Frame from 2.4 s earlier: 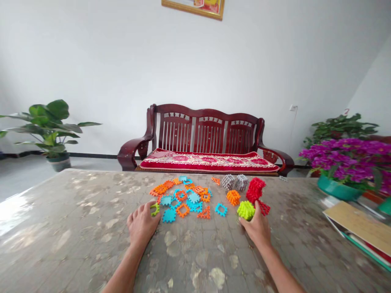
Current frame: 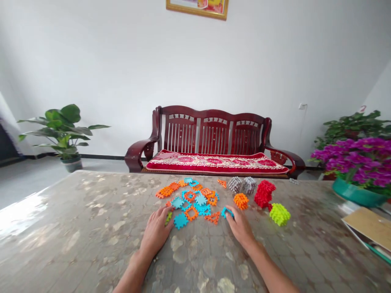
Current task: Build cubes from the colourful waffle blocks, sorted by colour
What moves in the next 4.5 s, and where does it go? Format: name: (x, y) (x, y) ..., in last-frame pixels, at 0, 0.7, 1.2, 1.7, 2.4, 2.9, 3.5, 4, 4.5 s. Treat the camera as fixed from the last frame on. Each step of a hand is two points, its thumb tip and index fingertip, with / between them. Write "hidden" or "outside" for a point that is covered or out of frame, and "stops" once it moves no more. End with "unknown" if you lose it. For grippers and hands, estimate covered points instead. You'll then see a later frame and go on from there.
blue hollow square block: (227, 215) (225, 216) (225, 216) (224, 216) (224, 215) (226, 216) (228, 214) (226, 215) (222, 205)
orange lattice square block: hidden hidden hidden hidden (218, 194) (213, 200) stops
orange triangle block: (213, 218) (213, 218) (220, 222) (223, 221) (227, 230) stops
left hand: (171, 218)/(173, 210) (177, 198)/(176, 193) (194, 181)/(193, 177) (208, 189)/(205, 190) (226, 198)/(224, 191) (180, 198)/(180, 192) (185, 208)/(185, 200) (165, 216)/(165, 207) (165, 211)/(167, 203)

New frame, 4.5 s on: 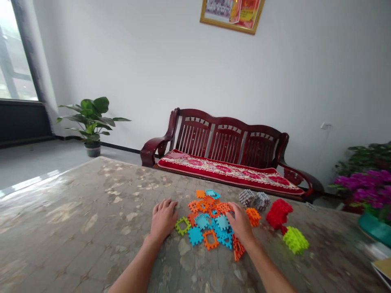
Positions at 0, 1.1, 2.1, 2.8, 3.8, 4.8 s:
blue hollow square block: (231, 216) hidden (235, 228) stops
orange lattice square block: (224, 208) (229, 213) (247, 222) (263, 238) (261, 232) (227, 221)
right hand: (229, 213)/(227, 204) (233, 218)/(234, 211) (244, 227)/(246, 216) (261, 241)/(265, 228) (257, 237)/(261, 224) (240, 228)/(238, 217)

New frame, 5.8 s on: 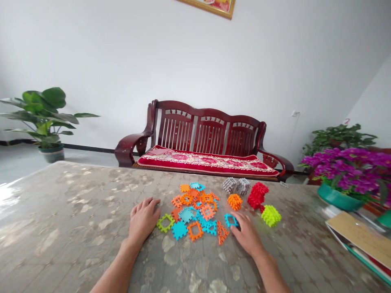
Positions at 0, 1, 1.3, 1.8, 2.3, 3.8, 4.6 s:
blue hollow square block: (232, 221) (238, 220) stops
blue solid square block: (206, 224) (206, 224) (206, 224) (205, 222) (206, 264) (207, 228) (209, 226)
right hand: (234, 226)/(230, 213) (225, 220)/(223, 214) (209, 232)/(209, 222) (207, 228)/(206, 217) (218, 223)/(212, 218) (208, 233)/(205, 226) (209, 229)/(204, 220)

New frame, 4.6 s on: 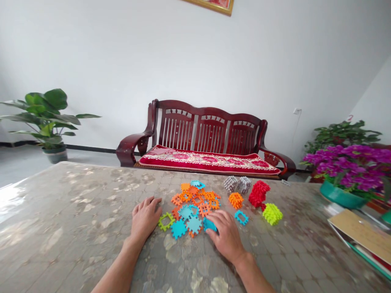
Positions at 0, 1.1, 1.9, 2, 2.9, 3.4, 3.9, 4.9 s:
blue solid square block: (210, 224) (242, 215) (243, 216) (243, 215) (245, 216) (241, 217) (247, 218) (247, 218)
right hand: (210, 228)/(205, 218) (249, 210)/(244, 205) (244, 218)/(244, 208) (244, 217)/(244, 207) (245, 218)/(250, 210) (235, 215)/(235, 209) (222, 212)/(220, 202) (214, 207)/(209, 199)

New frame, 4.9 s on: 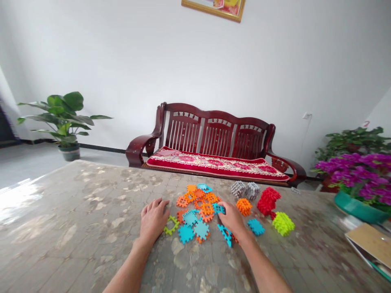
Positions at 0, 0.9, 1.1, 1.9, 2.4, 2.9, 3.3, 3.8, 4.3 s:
blue lattice square block: (219, 209) (221, 212) (221, 211) (226, 213) (258, 221) (257, 223) stops
right hand: (221, 212)/(216, 204) (229, 215)/(221, 210) (220, 212)/(221, 206) (226, 217)/(223, 206) (258, 223)/(258, 210) (256, 223)/(258, 212) (256, 228)/(258, 214) (254, 227)/(258, 217) (222, 229)/(220, 212)

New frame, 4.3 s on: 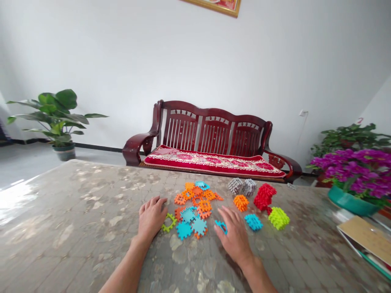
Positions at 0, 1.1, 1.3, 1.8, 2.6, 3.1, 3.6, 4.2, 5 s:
blue hollow square block: hidden (210, 209) (208, 210) (207, 214) (203, 212) (203, 212) (206, 212) (255, 217) (254, 219)
right hand: (219, 225)/(218, 209) (213, 217)/(210, 208) (214, 218)/(207, 213) (212, 219)/(209, 218) (208, 220)/(204, 206) (210, 218)/(203, 206) (207, 215)/(203, 205) (255, 219)/(261, 212) (255, 219)/(261, 213)

